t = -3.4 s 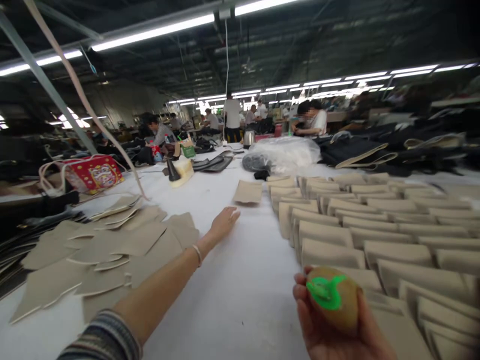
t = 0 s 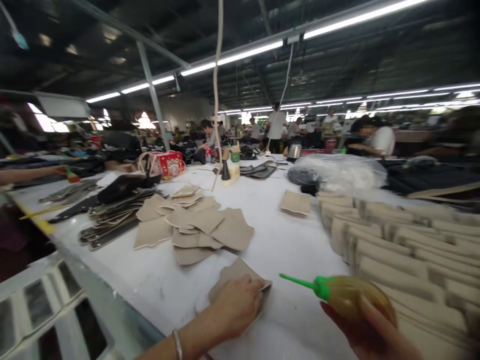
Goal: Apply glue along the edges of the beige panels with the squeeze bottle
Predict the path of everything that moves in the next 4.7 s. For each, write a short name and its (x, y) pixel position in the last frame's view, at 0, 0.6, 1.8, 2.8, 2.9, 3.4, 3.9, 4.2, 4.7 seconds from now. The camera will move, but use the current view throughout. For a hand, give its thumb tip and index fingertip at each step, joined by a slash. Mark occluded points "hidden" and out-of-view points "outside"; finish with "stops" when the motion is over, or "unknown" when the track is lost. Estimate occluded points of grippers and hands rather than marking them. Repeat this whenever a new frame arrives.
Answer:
glue squeeze bottle with green nozzle: (354, 299) (317, 304) (322, 317) (320, 329) (325, 322) (316, 343) (322, 344) (321, 344) (319, 354)
right hand: (363, 297)/(351, 286) (306, 307)/(320, 282) (311, 312)/(325, 294) (312, 323)/(322, 302) (314, 321)/(327, 302) (309, 340)/(317, 312) (311, 347)/(320, 319) (313, 350)/(322, 318) (312, 359)/(320, 321)

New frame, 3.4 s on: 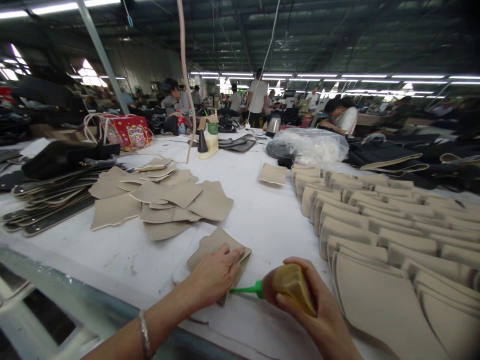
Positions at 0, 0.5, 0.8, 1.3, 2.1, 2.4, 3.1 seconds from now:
glue squeeze bottle with green nozzle: (287, 288) (292, 287) (292, 288) (289, 295) (296, 279) (296, 275) (295, 275)
right hand: (282, 287)/(289, 263) (283, 292)/(291, 268) (285, 293)/(293, 267) (283, 301)/(291, 270) (286, 283)/(296, 256) stops

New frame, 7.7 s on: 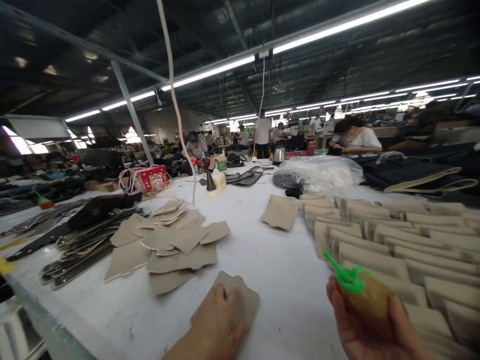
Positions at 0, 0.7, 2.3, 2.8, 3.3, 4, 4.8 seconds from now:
glue squeeze bottle with green nozzle: (367, 298) (351, 294) (334, 310) (348, 311) (351, 312) (356, 312) (358, 313)
beige shaped panel: (227, 308) (225, 330) (209, 326) (216, 320) stops
left hand: (240, 323)/(237, 289) outside/(235, 331) (240, 300)/(246, 302) (252, 293)/(261, 300) (255, 290)/(260, 297) (256, 285)/(259, 296) (256, 287)/(254, 292)
right hand: (378, 291)/(364, 278) (368, 290)/(370, 292) (330, 306)/(327, 292) (351, 304)/(341, 292) (356, 308)/(346, 297) (360, 307)/(349, 297) (364, 307)/(351, 295)

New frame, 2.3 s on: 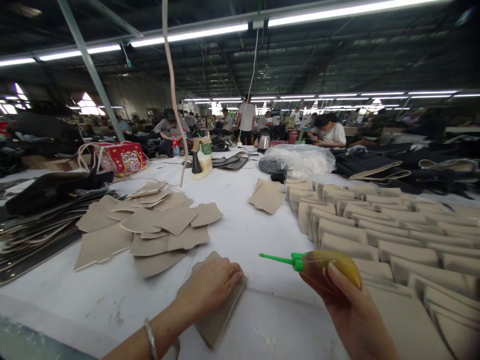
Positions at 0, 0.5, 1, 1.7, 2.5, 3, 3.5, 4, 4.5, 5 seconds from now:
glue squeeze bottle with green nozzle: (329, 270) (340, 269) (342, 269) (346, 270) (347, 270) (346, 270) (348, 270) (351, 269) stops
left hand: (240, 272)/(244, 274) (250, 265)/(257, 271) (252, 263)/(256, 269) (252, 259)/(255, 267) (253, 260)/(251, 265) (253, 260)/(254, 266) (251, 261)/(255, 270) (243, 260)/(250, 263) (253, 261)/(255, 270) (249, 261)/(254, 268)
right hand: (328, 267)/(321, 256) (344, 264)/(333, 256) (349, 266)/(338, 259) (351, 265)/(339, 259) (353, 265)/(340, 257) (352, 266)/(340, 258) (356, 265)/(342, 258) (358, 264)/(345, 258) stops

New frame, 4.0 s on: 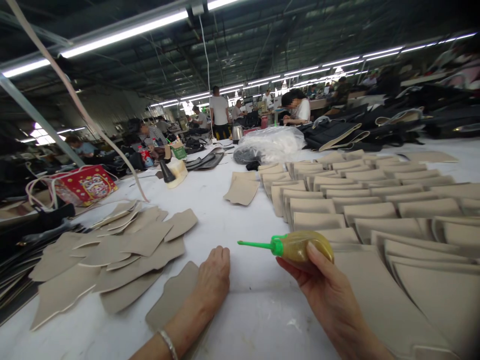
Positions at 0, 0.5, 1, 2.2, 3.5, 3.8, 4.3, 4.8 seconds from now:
glue squeeze bottle with green nozzle: (304, 249) (305, 250) (305, 249) (306, 250) (299, 254) (300, 255) (301, 257) (275, 274)
left hand: (218, 263)/(227, 263) (226, 262)/(230, 270) (223, 262)/(230, 268) (192, 292)/(192, 299) outside (186, 348)/(199, 318) (189, 349)/(200, 322) (193, 297)/(212, 276)
right hand: (307, 243)/(300, 238) (308, 243)/(299, 238) (310, 242)/(302, 238) (310, 242)/(302, 237) (301, 248)/(295, 242) (300, 248)/(295, 242) (300, 248)/(296, 243) (270, 281)/(275, 250)

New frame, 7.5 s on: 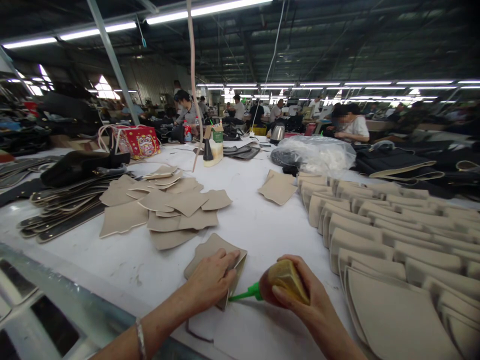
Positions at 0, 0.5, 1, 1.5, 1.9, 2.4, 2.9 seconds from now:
glue squeeze bottle with green nozzle: (282, 283) (284, 286) (283, 289) (288, 280) (281, 288) (281, 283) (289, 267)
right hand: (276, 281)/(281, 264) (276, 286)/(284, 267) (277, 288)/(285, 265) (279, 286)/(287, 261) (274, 294)/(280, 265) (274, 289)/(281, 263) (279, 270)/(289, 248)

